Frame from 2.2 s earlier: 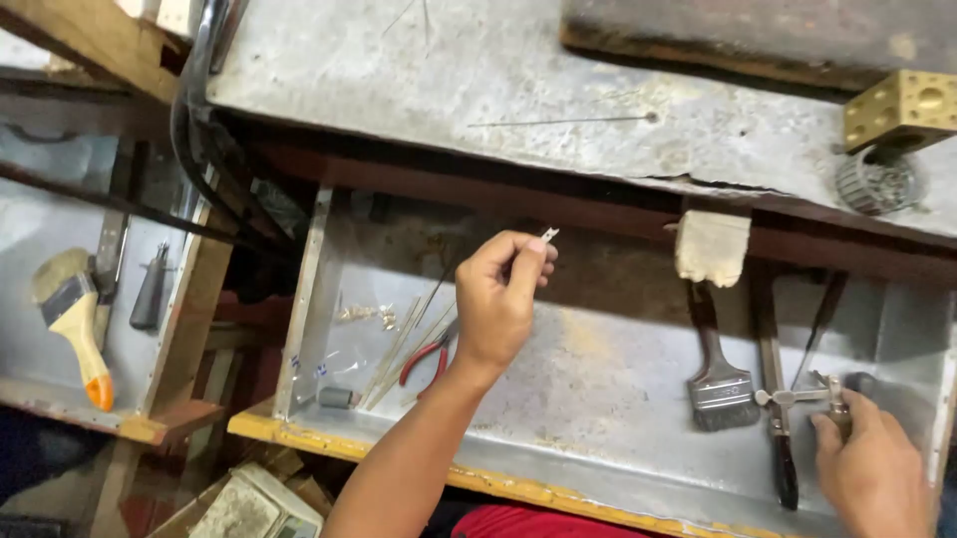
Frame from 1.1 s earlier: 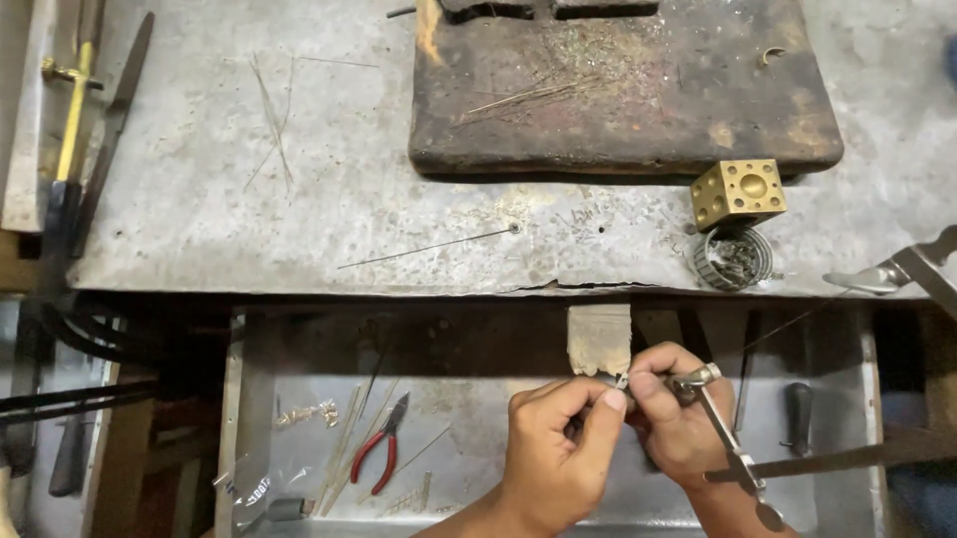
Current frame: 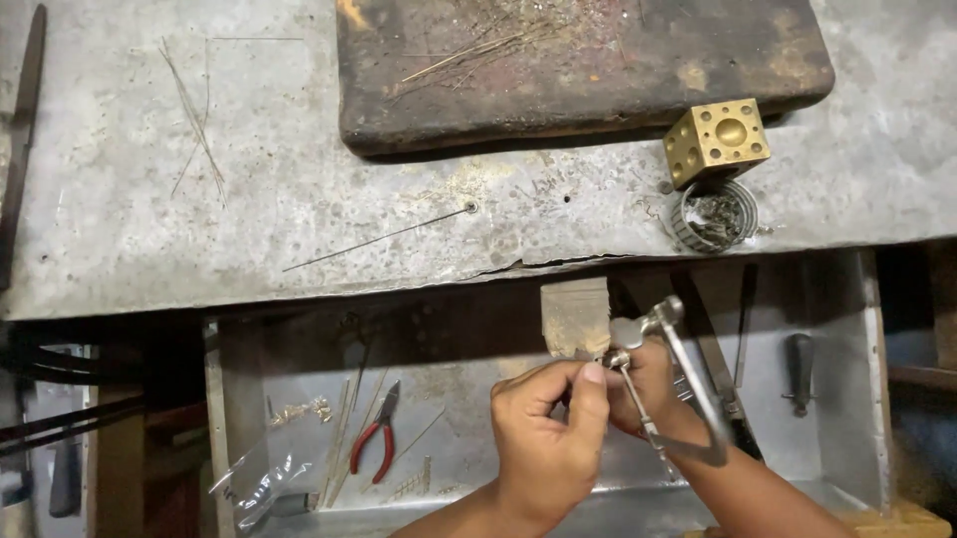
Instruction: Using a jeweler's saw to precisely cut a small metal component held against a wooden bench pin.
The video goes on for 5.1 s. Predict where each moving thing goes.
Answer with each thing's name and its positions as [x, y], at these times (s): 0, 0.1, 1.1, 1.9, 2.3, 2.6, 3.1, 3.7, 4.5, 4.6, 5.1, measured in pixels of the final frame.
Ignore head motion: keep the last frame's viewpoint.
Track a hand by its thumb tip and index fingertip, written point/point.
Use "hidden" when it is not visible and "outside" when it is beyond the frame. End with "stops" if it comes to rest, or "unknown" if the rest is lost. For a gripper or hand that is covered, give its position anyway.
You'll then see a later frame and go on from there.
jeweler's saw: [680, 396] [660, 405] [731, 417] [783, 448] [785, 456] [786, 454] [770, 445] [686, 411] [696, 427] stops
small silver metal piece: [600, 360] [590, 361] [600, 390] [623, 365] [593, 396] [595, 395] [598, 390] [581, 359] stops
red-handled pliers: [378, 427] [378, 427] [378, 427] [442, 443] [567, 415] [571, 412] [560, 437] [545, 470] hidden hidden hidden
left hand: [593, 366]/[620, 379] [592, 369]/[617, 385] [554, 424]/[543, 455] [452, 461]/[441, 465] [534, 445]/[558, 401] [531, 447]/[562, 398] [566, 457]/[583, 384] [564, 437]/[576, 360] [559, 433]/[576, 353] stops
right hand: [586, 357]/[601, 377] [583, 362]/[613, 382] [616, 377]/[608, 377] [625, 376]/[618, 348] [605, 408]/[628, 389] [607, 405]/[632, 386] [625, 380]/[621, 377] [570, 349]/[600, 380] [585, 355]/[608, 379] [578, 352]/[598, 381] [570, 352]/[601, 382]

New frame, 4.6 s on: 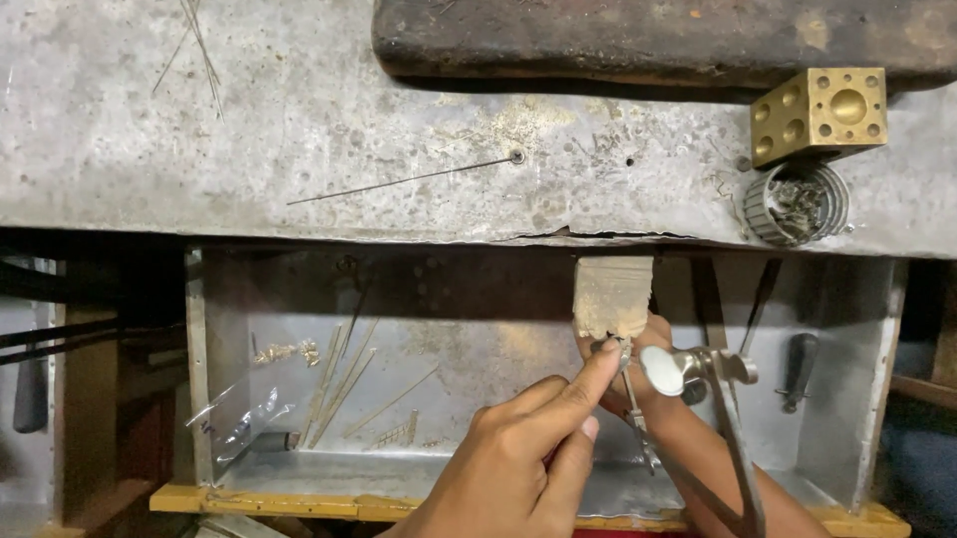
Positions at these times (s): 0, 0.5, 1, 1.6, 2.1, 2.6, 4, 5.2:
jeweler's saw: [709, 415] [708, 417] [705, 428] [710, 431] [699, 437] [697, 435] [707, 418] [714, 429]
right hand: [591, 328]/[609, 360] [582, 327]/[610, 361] [647, 325]/[621, 315] [628, 309]/[626, 319] [623, 312]/[618, 317] [616, 304]/[595, 295] [635, 305]/[577, 302] [630, 317]/[601, 314]

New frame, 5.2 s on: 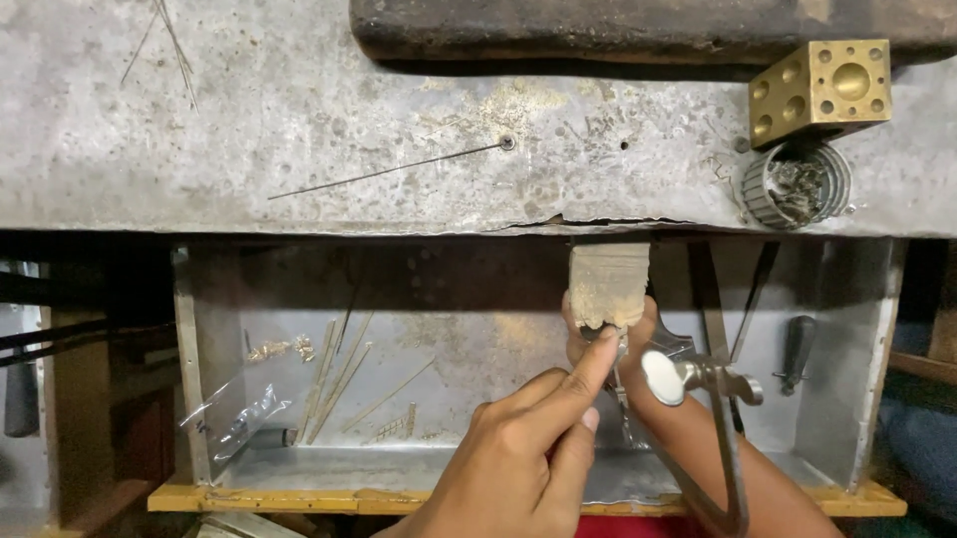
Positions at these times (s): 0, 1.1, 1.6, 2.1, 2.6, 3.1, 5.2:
jeweler's saw: [709, 415] [712, 420] [689, 418] [683, 422] [647, 396] [658, 392] [638, 367]
left hand: [589, 419]/[612, 328] [586, 415]/[610, 329] [579, 413]/[612, 330] [571, 415]/[608, 331] [567, 419]/[609, 336] [565, 416]/[608, 334] [563, 420]/[605, 347]
right hand: [624, 305]/[595, 303] [628, 297]/[604, 302] [640, 293]/[590, 279] [638, 296]/[599, 302] [634, 290]/[596, 282] [631, 288]/[589, 280] [626, 280]/[597, 269]

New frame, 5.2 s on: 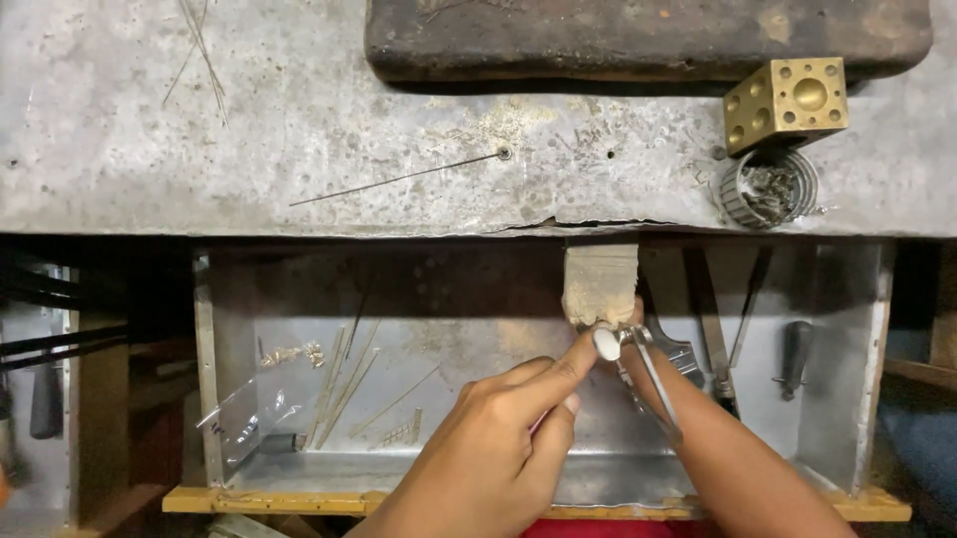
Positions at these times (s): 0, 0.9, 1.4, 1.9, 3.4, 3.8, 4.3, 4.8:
jeweler's saw: [643, 374] [688, 379] [671, 370] [685, 405] [673, 402] [655, 390] [634, 368] [666, 416]
red-handled pliers: hidden [545, 430] [540, 423] hidden [531, 418] stops
right hand: [629, 288]/[601, 278] [608, 318]/[618, 321] [560, 308]/[578, 302] [610, 301]/[621, 320] [598, 308]/[616, 326] [601, 295]/[610, 320] [594, 302]/[607, 317] [590, 302]/[599, 319]

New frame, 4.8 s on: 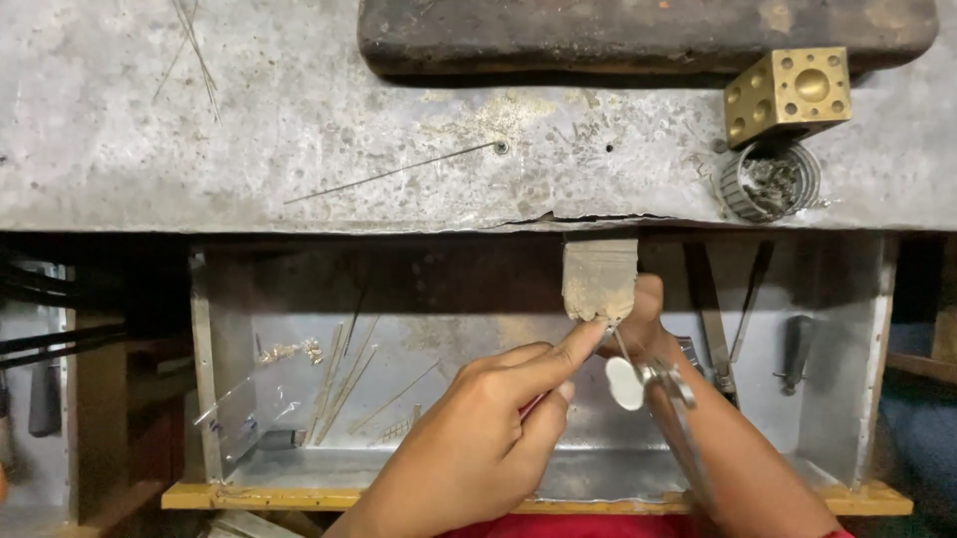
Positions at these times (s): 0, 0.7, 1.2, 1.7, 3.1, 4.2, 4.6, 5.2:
jeweler's saw: [668, 409] [649, 394] [651, 385] [629, 352] [846, 363] [808, 386] [827, 418] [807, 474]
small silver metal piece: [612, 324] [607, 325] [608, 327] hidden [471, 355] [547, 409] [582, 384] [586, 379]
red-handled pliers: [534, 403] [531, 403] [531, 404] [527, 401] [441, 403] [499, 463] [537, 448] [546, 452]
left hand: [554, 393]/[604, 325] [551, 391]/[603, 317] [551, 396]/[600, 328] [553, 391]/[596, 336] [454, 412]/[465, 354] [517, 468]/[543, 400] [554, 453]/[568, 382] [557, 460]/[581, 383]
right hand: [592, 297]/[601, 314] [590, 302]/[605, 319] [572, 308]/[597, 319] [562, 322]/[586, 323] [597, 387]/[628, 408] [575, 402]/[560, 367] [591, 387]/[592, 367] [596, 393]/[603, 373]

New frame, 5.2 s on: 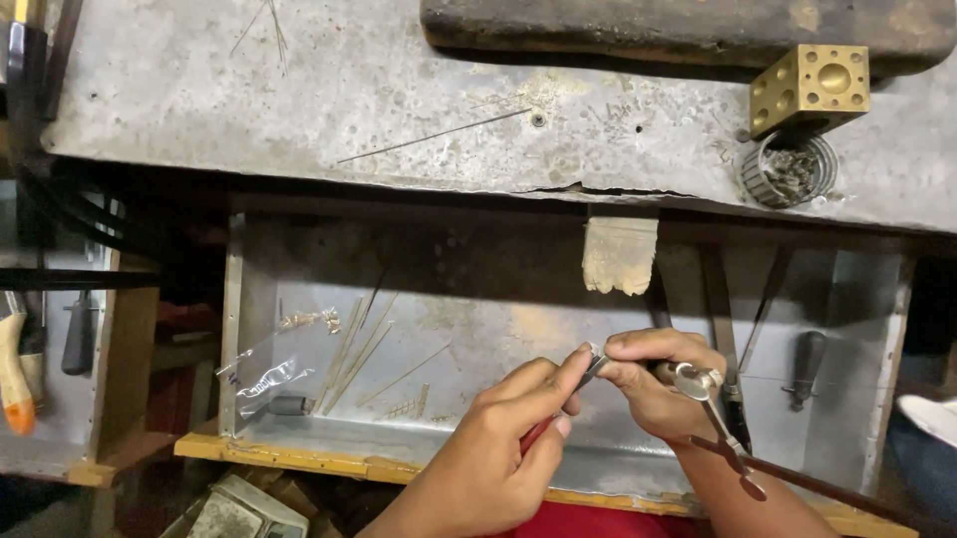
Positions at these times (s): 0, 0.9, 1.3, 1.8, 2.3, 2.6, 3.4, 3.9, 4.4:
jeweler's saw: [808, 456] [787, 433] [722, 369] [697, 422] [649, 375] [651, 356] [676, 381] [653, 358] [693, 404]
small silver metal piece: [597, 351] [623, 316] [622, 294] [603, 293] [585, 285] stops
red-handled pliers: [553, 411] [582, 370] [588, 347] [578, 332] [548, 355] [545, 359] [556, 327] stops
left hand: [563, 420]/[592, 349] [586, 370]/[614, 304] [591, 353]/[613, 292] [574, 352]/[579, 285] [557, 349]/[571, 285] [555, 352]/[572, 289] [550, 351]/[567, 279] stops
right hand: [604, 369]/[613, 351] [627, 335]/[644, 321] [619, 328]/[605, 311] [623, 319]/[619, 340] [573, 324]/[580, 328] [566, 297]/[585, 325] [560, 287]/[596, 311] [549, 278]/[565, 309] [561, 290]/[599, 311]

